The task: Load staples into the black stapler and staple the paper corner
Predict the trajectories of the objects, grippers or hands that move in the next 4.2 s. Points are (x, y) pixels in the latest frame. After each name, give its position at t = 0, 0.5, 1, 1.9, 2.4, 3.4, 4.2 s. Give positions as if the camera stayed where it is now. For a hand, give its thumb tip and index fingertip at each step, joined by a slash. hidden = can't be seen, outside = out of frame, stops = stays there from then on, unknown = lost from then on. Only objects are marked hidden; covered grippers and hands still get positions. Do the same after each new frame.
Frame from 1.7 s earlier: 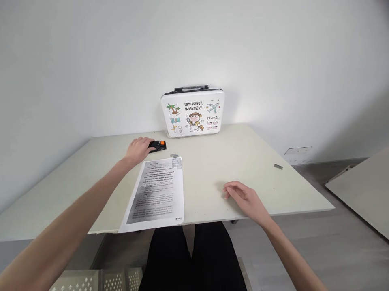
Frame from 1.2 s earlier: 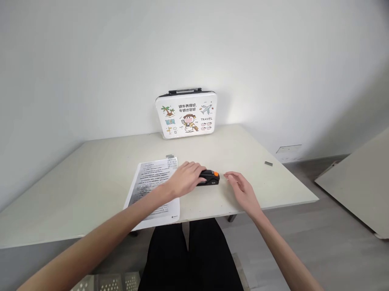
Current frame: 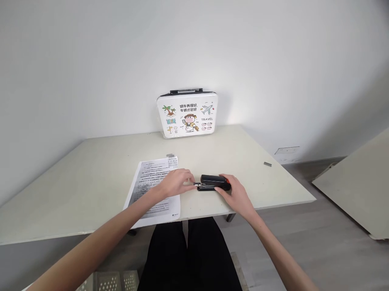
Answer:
silver staple strip: (170, 154) (170, 154) (170, 154) (160, 149) (182, 180) (191, 179) (192, 182)
left hand: (196, 187)/(192, 185) (177, 195)/(178, 176) (172, 154)/(170, 155) (166, 151)/(165, 151) (185, 182)/(186, 179) (192, 180)/(193, 178) (194, 182)/(192, 183)

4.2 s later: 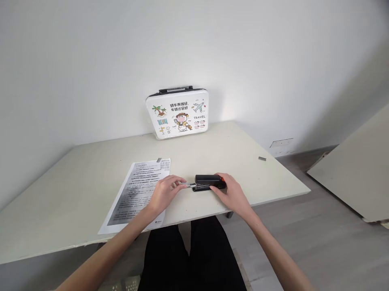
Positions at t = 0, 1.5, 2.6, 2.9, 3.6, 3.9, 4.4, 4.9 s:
printed paper sheets: (139, 193) (139, 193) (149, 193) (141, 198) (161, 220) (164, 224) (169, 231) (169, 234)
left hand: (188, 184)/(186, 185) (201, 195)/(199, 189) (160, 168)/(158, 162) (157, 180)/(156, 173) (160, 268)/(179, 238) (180, 236)/(186, 207) (190, 223)/(197, 201) (193, 225)/(200, 201)
right hand: (214, 186)/(214, 177) (215, 186)/(212, 178) (213, 188)/(212, 181) (212, 188)/(212, 182) (211, 190)/(213, 183) (210, 190)/(212, 184) (192, 173)/(192, 179) (189, 175)/(193, 183)

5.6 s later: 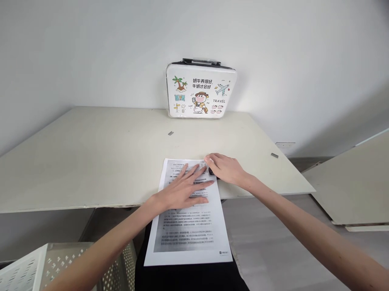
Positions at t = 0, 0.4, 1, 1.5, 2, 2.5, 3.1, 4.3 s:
black stapler with orange button: (221, 171) (225, 172) (222, 171) (238, 165) (245, 159) (256, 162) (259, 162) (190, 164)
printed paper sheets: (187, 206) (188, 207) (184, 202) (180, 198) (210, 174) (231, 159) (245, 144) (243, 151)
right hand: (207, 158)/(206, 162) (207, 162)/(204, 160) (222, 174)/(219, 168) (240, 169)/(241, 165) (252, 164)/(248, 159) (264, 166)/(257, 162) (264, 167)/(262, 161) (204, 156)/(196, 156)

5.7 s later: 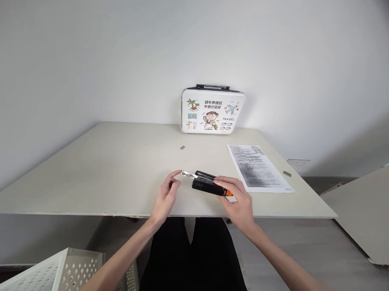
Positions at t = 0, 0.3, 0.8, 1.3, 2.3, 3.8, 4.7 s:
black stapler with orange button: (212, 185) (204, 178) (175, 154) (174, 146) stops
printed paper sheets: (256, 167) (256, 167) (256, 167) (256, 167) (256, 167) (199, 185) (167, 181)
silver staple strip: (188, 175) (185, 176) (181, 179) (177, 182) (293, 174) stops
left hand: (179, 181)/(182, 173) (187, 189)/(189, 175) (158, 175)/(159, 173) (167, 171)/(178, 168) (184, 176)/(181, 177) (179, 158)/(178, 154) (168, 155)/(167, 147)
right hand: (223, 191)/(213, 183) (205, 182)/(206, 175) (175, 156)/(177, 152) (176, 182)/(177, 177) (298, 182)/(296, 178) (219, 231)/(209, 213) (231, 188)/(222, 182)

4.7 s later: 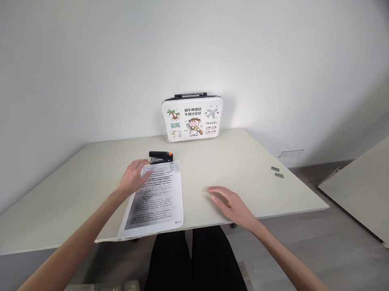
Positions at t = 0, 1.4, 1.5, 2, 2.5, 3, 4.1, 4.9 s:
black stapler with orange button: (161, 157) (219, 189) (219, 189) stops
silver staple strip: hidden (171, 155) (171, 155) (171, 155) (171, 155) (184, 171) (197, 191) hidden
left hand: (152, 170)/(152, 162) (214, 195)/(205, 193) (213, 193)/(204, 194) (186, 200)/(185, 185) (171, 156)/(169, 154) (182, 169)/(184, 169) (198, 191)/(197, 192) (210, 199)/(206, 194)
right hand: (214, 197)/(207, 191) (235, 182)/(226, 183) (234, 183)/(226, 183) (224, 193)/(224, 185) (223, 193)/(224, 185) (224, 193)/(224, 184) (224, 193)/(224, 184) (227, 192)/(223, 187)

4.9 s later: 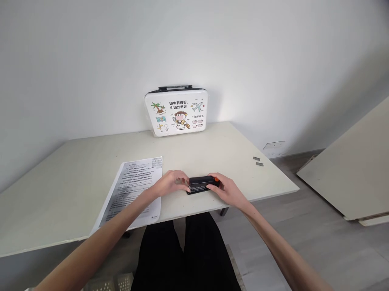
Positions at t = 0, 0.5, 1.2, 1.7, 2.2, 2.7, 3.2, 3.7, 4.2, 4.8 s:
printed paper sheets: (132, 192) (132, 192) (145, 218) (150, 223) (156, 226) stops
left hand: (193, 192)/(190, 187) (184, 196)/(185, 183) (160, 248)/(174, 224) (174, 222)/(183, 199) (185, 212)/(194, 195) unknown
right hand: (209, 184)/(207, 179) (209, 184)/(207, 180) (207, 186)/(207, 181) (206, 185)/(207, 181) (192, 170)/(192, 177) (188, 170)/(189, 179) (187, 172)/(187, 179) stops

